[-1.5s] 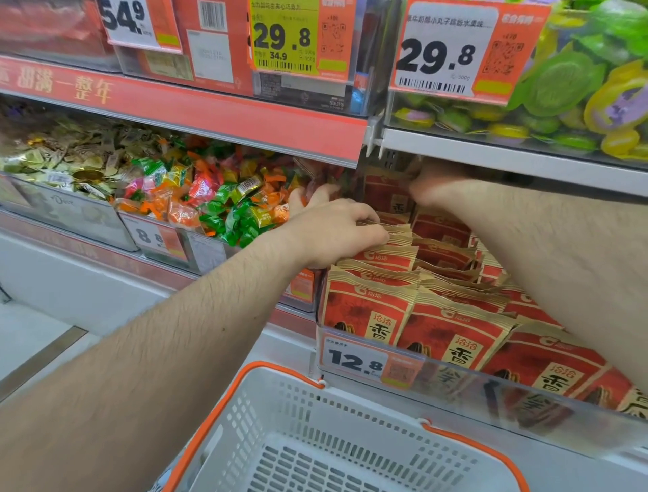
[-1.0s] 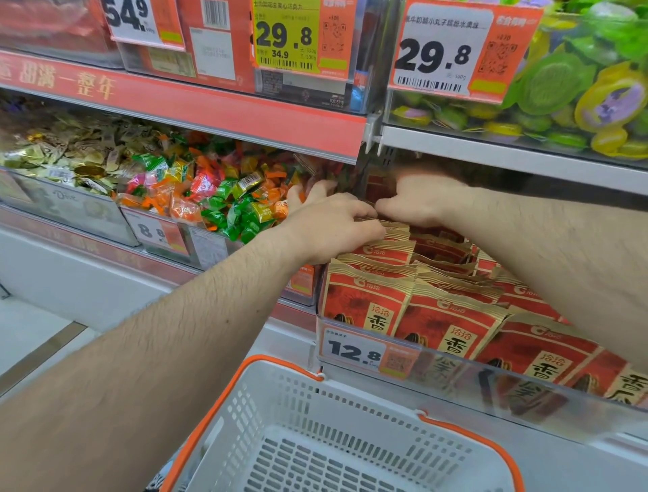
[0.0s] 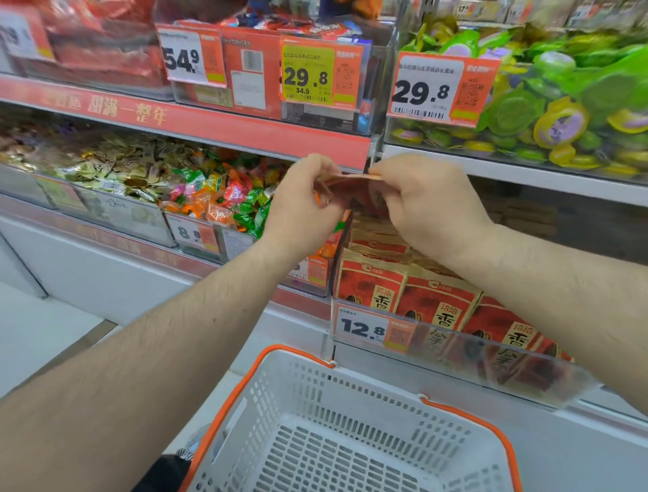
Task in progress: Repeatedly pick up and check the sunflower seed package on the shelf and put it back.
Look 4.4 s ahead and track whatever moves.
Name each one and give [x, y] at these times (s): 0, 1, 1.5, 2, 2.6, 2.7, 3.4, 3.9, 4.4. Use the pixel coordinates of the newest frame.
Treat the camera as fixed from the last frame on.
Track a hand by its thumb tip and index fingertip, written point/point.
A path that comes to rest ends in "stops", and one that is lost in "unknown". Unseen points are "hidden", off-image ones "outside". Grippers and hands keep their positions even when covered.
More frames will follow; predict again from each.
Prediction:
red and tan sunflower seed packet: [356, 195] [272, 347] [286, 346] [292, 319] [285, 297] [285, 299] [283, 347] [295, 352] [284, 345]
left hand: [345, 191]/[339, 179] [267, 304]/[271, 313] [277, 302]/[283, 318] [277, 306]/[289, 307] [281, 313]/[293, 297] [281, 312]/[292, 297] [299, 358]/[298, 316] [301, 326]/[308, 307] [287, 314]/[298, 311]
right hand: [380, 177]/[377, 186] [312, 286]/[297, 310] [320, 292]/[309, 312] [316, 297]/[312, 320] [306, 348]/[297, 324] [309, 353]/[297, 325] [300, 303]/[304, 315] [310, 304]/[311, 329] [302, 309]/[307, 332]

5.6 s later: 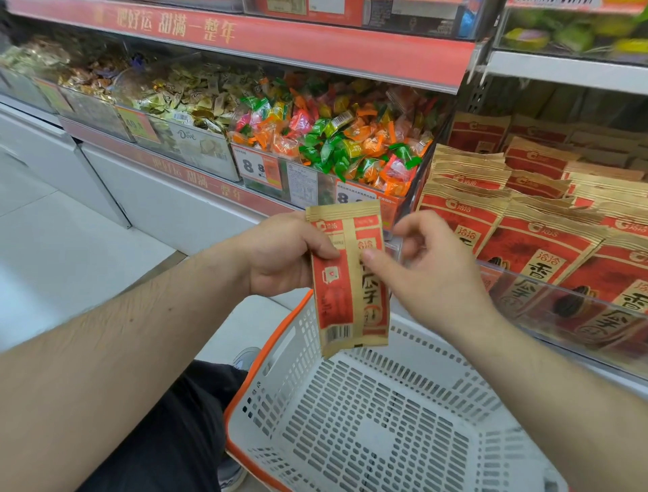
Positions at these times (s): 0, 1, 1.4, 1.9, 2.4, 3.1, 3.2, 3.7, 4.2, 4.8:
red and tan sunflower seed packet: [349, 278] [358, 263] [361, 241] [356, 247] [352, 273] [349, 282] [342, 264] [344, 261] [348, 260] [363, 264]
left hand: [335, 257]/[365, 240] [339, 215]/[356, 220] [343, 233]/[361, 232] [362, 240]/[358, 226] [369, 287]/[371, 247] [350, 246]/[362, 248] [339, 226]/[352, 232] [338, 223]/[346, 233] [339, 227]/[372, 213] [344, 252]/[362, 237]
right hand: [363, 250]/[387, 242] [370, 267]/[364, 272] [373, 297]/[362, 279] [358, 300]/[365, 286] [370, 246]/[377, 271] [359, 253]/[367, 283] [344, 285]/[373, 309] [355, 304]/[364, 328] [338, 303]/[339, 269] [364, 275]/[368, 269]

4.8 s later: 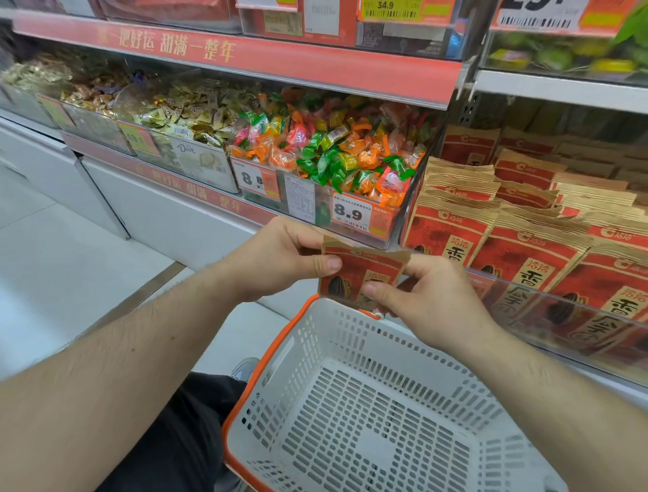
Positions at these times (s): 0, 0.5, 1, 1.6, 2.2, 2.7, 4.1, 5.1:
red and tan sunflower seed packet: [359, 274] [360, 271] [345, 272] [352, 277] [424, 213] [565, 90] [462, 156] [460, 158]
left hand: [340, 262]/[358, 248] [350, 268]/[360, 250] [334, 251]/[350, 265] [338, 283]/[349, 252] [407, 168]/[416, 183] [464, 171]/[450, 145] [468, 174]/[460, 178] [467, 174]/[461, 165]
right hand: [361, 285]/[365, 279] [365, 276]/[360, 267] [365, 272]/[350, 291] [356, 297]/[352, 285] [442, 208]/[431, 211] [558, 114]/[559, 127] [489, 149]/[472, 151] [479, 153]/[461, 135]

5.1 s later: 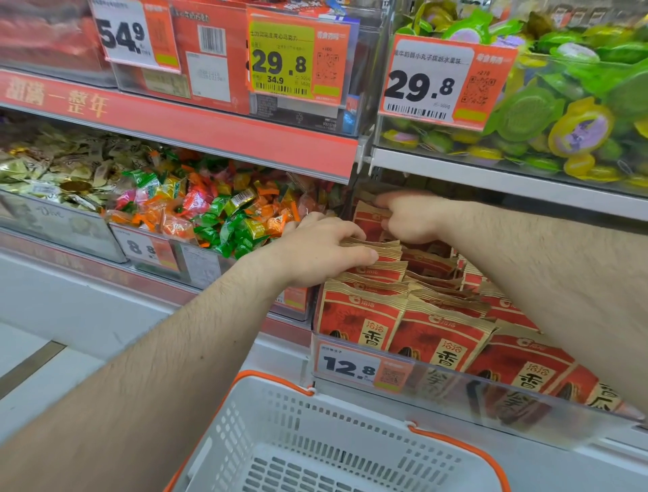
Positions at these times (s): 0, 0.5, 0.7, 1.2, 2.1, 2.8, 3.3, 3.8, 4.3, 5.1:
red and tan sunflower seed packet: [371, 221] [371, 218] [364, 217] [255, 187] [273, 261] [231, 328] [256, 398] [267, 370] [268, 342] [252, 346]
left hand: [376, 247]/[371, 233] [376, 234]/[353, 220] [361, 223]/[365, 206] [231, 171]/[239, 165] [251, 239]/[260, 236] [214, 260]/[235, 257] [234, 352]/[247, 365] [249, 389]/[269, 362] [252, 392]/[276, 350] [277, 350]/[263, 316]
right hand: [387, 218]/[370, 198] [388, 209]/[385, 210] [388, 213]/[382, 214] [413, 218]/[395, 224] [351, 218]/[349, 226] [263, 263]/[263, 289] [295, 319]/[278, 352] [294, 343]/[290, 374] [293, 387]/[281, 364] [264, 437]/[266, 381]

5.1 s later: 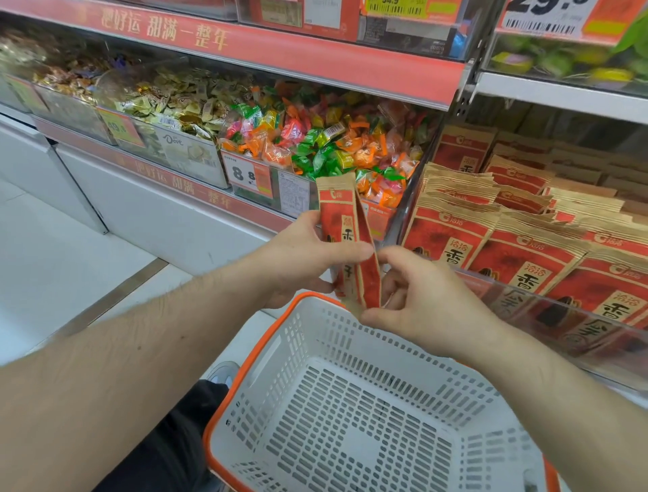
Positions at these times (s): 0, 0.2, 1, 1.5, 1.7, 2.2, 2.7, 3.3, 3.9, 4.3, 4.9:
red and tan sunflower seed packet: [350, 246] [352, 278] [360, 294] [340, 253] [342, 255] [342, 264] [362, 266] [363, 268] [355, 267] [357, 250] [350, 255]
left hand: [373, 250]/[357, 227] [367, 291]/[369, 250] [365, 269]/[378, 275] [335, 228]/[343, 239] [336, 229]/[344, 242] [339, 250]/[372, 242] [346, 234]/[365, 228] [343, 268]/[361, 255] [324, 279]/[352, 257] [342, 270]/[354, 255] [337, 257]/[361, 256]
right hand: [357, 316]/[360, 276] [375, 256]/[371, 262] [377, 243]/[367, 265] [364, 299]/[377, 323] [367, 300]/[377, 323] [340, 295]/[350, 273] [361, 271]/[357, 262] [387, 247]/[380, 256] [368, 275]/[363, 259] [375, 258]/[371, 244] [373, 268]/[361, 288]

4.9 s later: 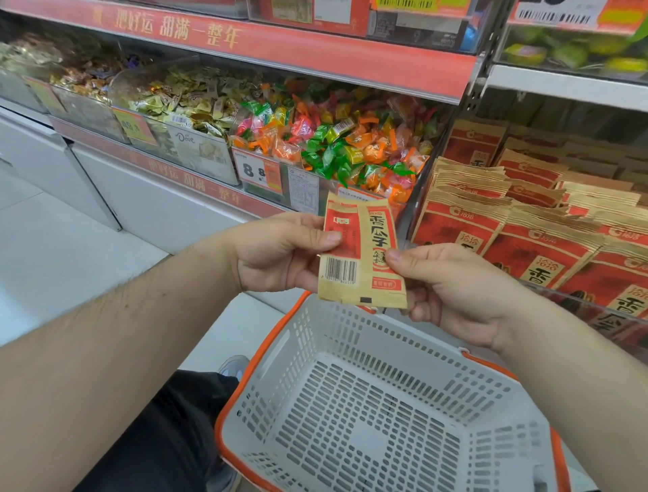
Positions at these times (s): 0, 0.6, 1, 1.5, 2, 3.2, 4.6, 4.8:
red and tan sunflower seed packet: [360, 249] [364, 264] [347, 277] [357, 305] [360, 301] [349, 269] [622, 61] [570, 69]
left hand: [348, 250]/[371, 250] [355, 251]/[368, 263] [366, 249]/[362, 250] [359, 296]/[388, 267] [359, 280]/[380, 278] [331, 257]/[378, 214] [466, 159]/[457, 146] [467, 171]/[460, 152]
right hand: [383, 261]/[371, 281] [382, 259]/[368, 278] [343, 306]/[360, 288] [376, 258]/[382, 282] [375, 248]/[374, 275] [353, 292]/[362, 255] [599, 117]/[602, 106] [569, 93]/[552, 119]

